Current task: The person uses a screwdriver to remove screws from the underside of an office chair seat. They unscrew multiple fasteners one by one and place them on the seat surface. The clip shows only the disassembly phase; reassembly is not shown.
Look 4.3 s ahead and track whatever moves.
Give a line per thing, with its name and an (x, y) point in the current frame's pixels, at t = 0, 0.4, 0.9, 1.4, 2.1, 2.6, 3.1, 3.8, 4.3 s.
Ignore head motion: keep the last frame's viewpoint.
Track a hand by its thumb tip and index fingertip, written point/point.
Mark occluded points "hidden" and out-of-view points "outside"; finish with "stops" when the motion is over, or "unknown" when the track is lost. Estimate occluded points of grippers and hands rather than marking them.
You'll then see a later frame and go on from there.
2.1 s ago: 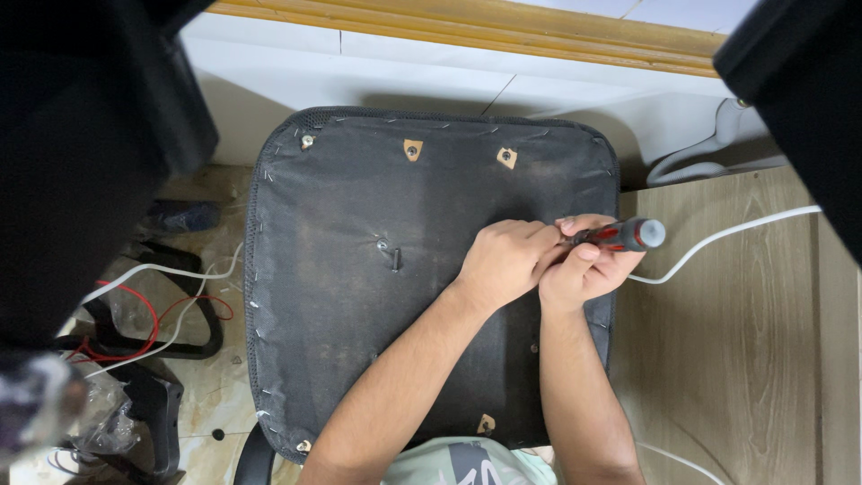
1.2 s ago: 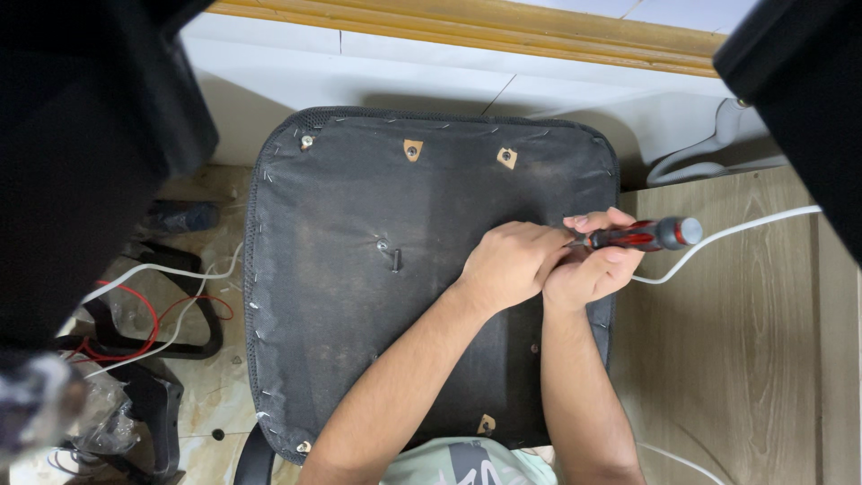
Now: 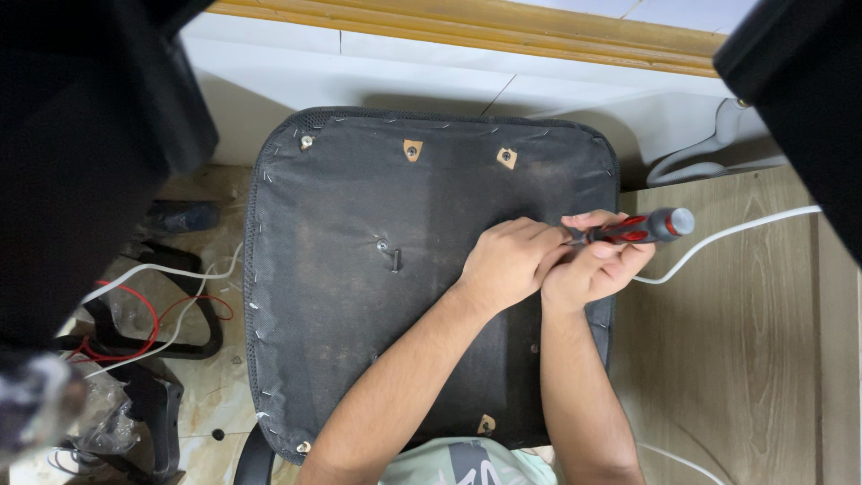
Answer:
red and black screwdriver: (620, 232) (622, 233) (624, 237) (628, 238) (631, 236) (629, 240) (629, 237) (631, 234) (642, 239)
right hand: (605, 247)/(622, 218) (589, 244)/(623, 221) (615, 248)/(621, 214) (628, 253)/(628, 217) (629, 256)/(625, 212) (601, 252)/(628, 221) (620, 258)/(622, 214) (624, 251)/(627, 212) (609, 244)/(630, 215)

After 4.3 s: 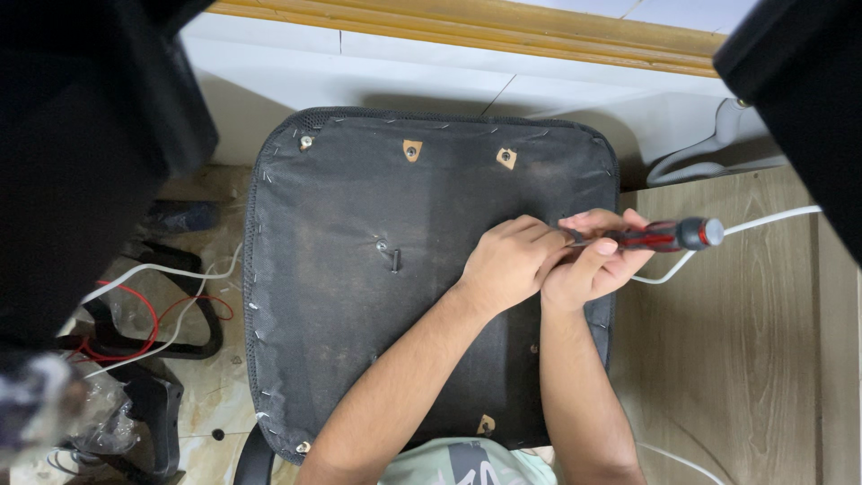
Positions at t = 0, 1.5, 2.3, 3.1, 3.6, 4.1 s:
red and black screwdriver: (641, 238) (635, 240) (635, 235) (634, 249) (628, 253) (624, 244)
right hand: (608, 244)/(629, 214) (613, 259)/(608, 212) (617, 255)/(609, 209) (622, 266)/(618, 232) (588, 263)/(609, 233) (611, 262)/(605, 227)

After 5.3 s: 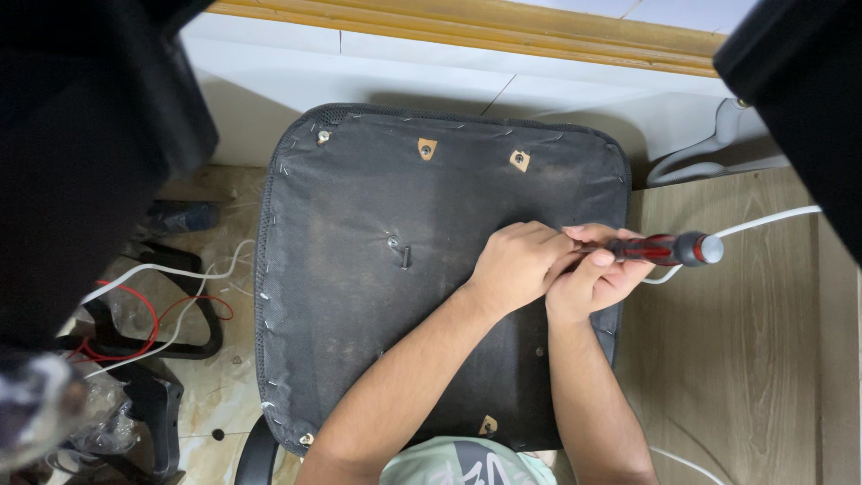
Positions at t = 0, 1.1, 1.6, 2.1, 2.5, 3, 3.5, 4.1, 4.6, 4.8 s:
right hand: (602, 259)/(618, 235) (615, 260)/(618, 231) (619, 263)/(615, 228) (599, 262)/(622, 232) (602, 256)/(614, 235) (622, 258)/(621, 238) (603, 264)/(625, 232) (623, 264)/(617, 234) (626, 268)/(616, 234) (604, 263)/(622, 237)

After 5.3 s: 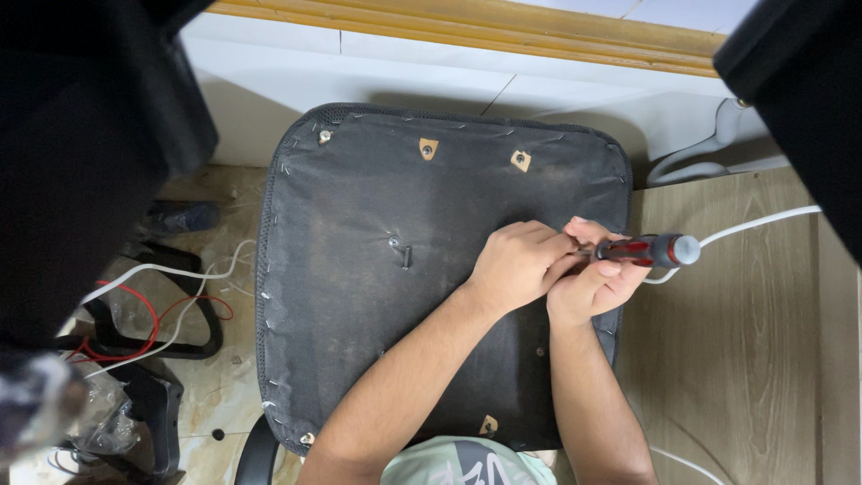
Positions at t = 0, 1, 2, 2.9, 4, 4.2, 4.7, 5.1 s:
red and black screwdriver: (628, 251) (648, 256) (651, 253) (644, 253) (648, 239) (654, 250) (660, 256) (661, 254)
left hand: (579, 255)/(570, 253) (565, 257)/(569, 250) (566, 256)/(562, 258) (561, 262)/(570, 252) (562, 263)/(571, 254) (563, 264)/(573, 251) (557, 262)/(572, 246) (557, 257)/(571, 246)
right hand: (608, 262)/(615, 234) (623, 264)/(624, 235) (625, 267)/(621, 231) (629, 270)/(630, 241) (618, 251)/(632, 235) (629, 260)/(640, 236) (645, 266)/(640, 234) (641, 262)/(637, 231)

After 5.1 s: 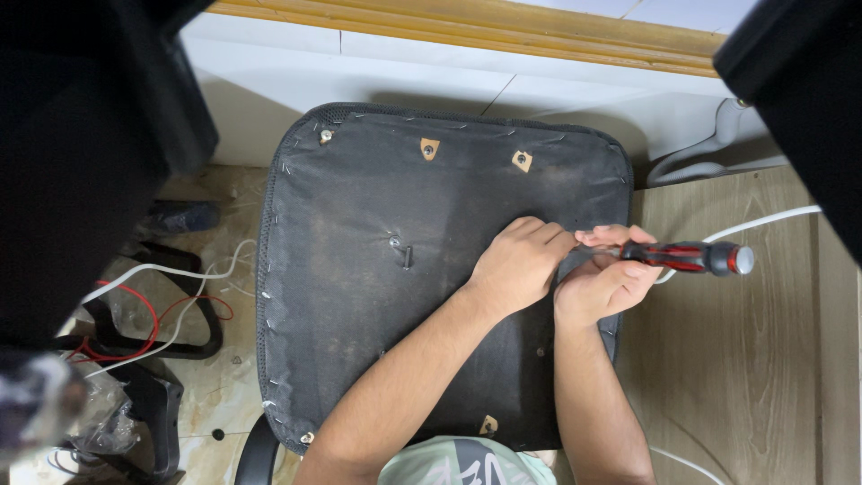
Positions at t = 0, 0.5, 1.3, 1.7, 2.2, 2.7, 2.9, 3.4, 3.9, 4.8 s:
red and black screwdriver: (661, 255) (658, 255) (655, 253) (698, 253) (661, 220) (643, 223) (631, 227) (564, 236) (481, 211) (450, 243)
long dark screw: hidden hidden hidden (576, 239) (554, 229) (532, 218) stops
left hand: (557, 257)/(571, 246) (559, 255)/(569, 247) (558, 254)/(568, 246) (569, 244)/(571, 229) (542, 220)/(544, 209) (530, 225)/(531, 193) (504, 223)/(495, 194) (408, 198)/(406, 186) (413, 181)/(415, 171) (413, 181)/(409, 182)
right hand: (642, 263)/(638, 231) (621, 262)/(640, 241) (623, 262)/(637, 234) (688, 260)/(682, 231) (661, 229)/(647, 214) (632, 228)/(626, 213) (622, 229)/(619, 214) (556, 239)/(548, 219) (460, 216)/(459, 199) (423, 251)/(434, 230)

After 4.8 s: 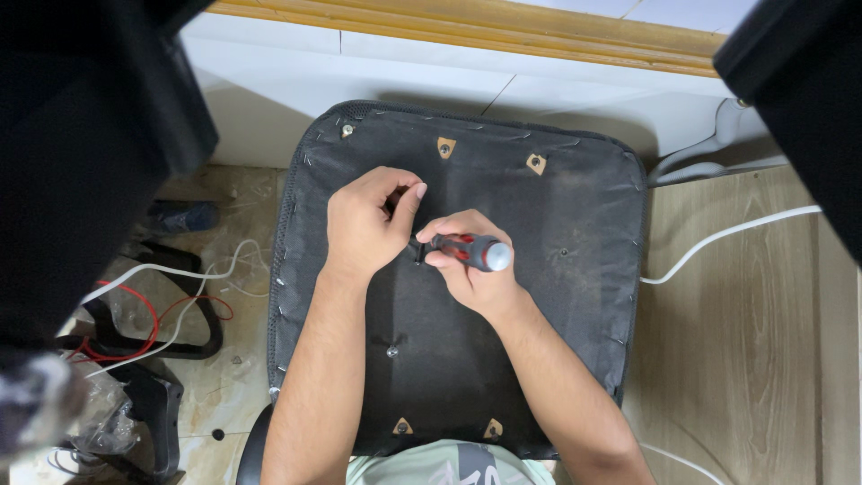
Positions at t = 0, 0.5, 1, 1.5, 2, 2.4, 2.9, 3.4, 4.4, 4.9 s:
red and black screwdriver: (455, 247) (442, 245) (436, 236) (436, 243) (436, 252) (442, 236) (434, 233) (421, 242) (404, 219) (414, 215)
left hand: (419, 185)/(415, 186) (415, 185)/(411, 186) (399, 180)/(404, 184) (403, 182)/(408, 189) (403, 196)/(417, 235) (412, 195)/(436, 229) (399, 196)/(415, 209) (410, 262)/(434, 215) (418, 250)/(412, 219) (418, 243)/(410, 209)
right hand: (428, 254)/(440, 233) (412, 246)/(422, 225) (431, 258)/(439, 183) (462, 241)/(416, 241) (445, 220)/(428, 266) (419, 259)/(453, 211) (419, 238)/(417, 221) (421, 246)/(409, 220) (402, 235)/(406, 226) (396, 239)/(406, 233)

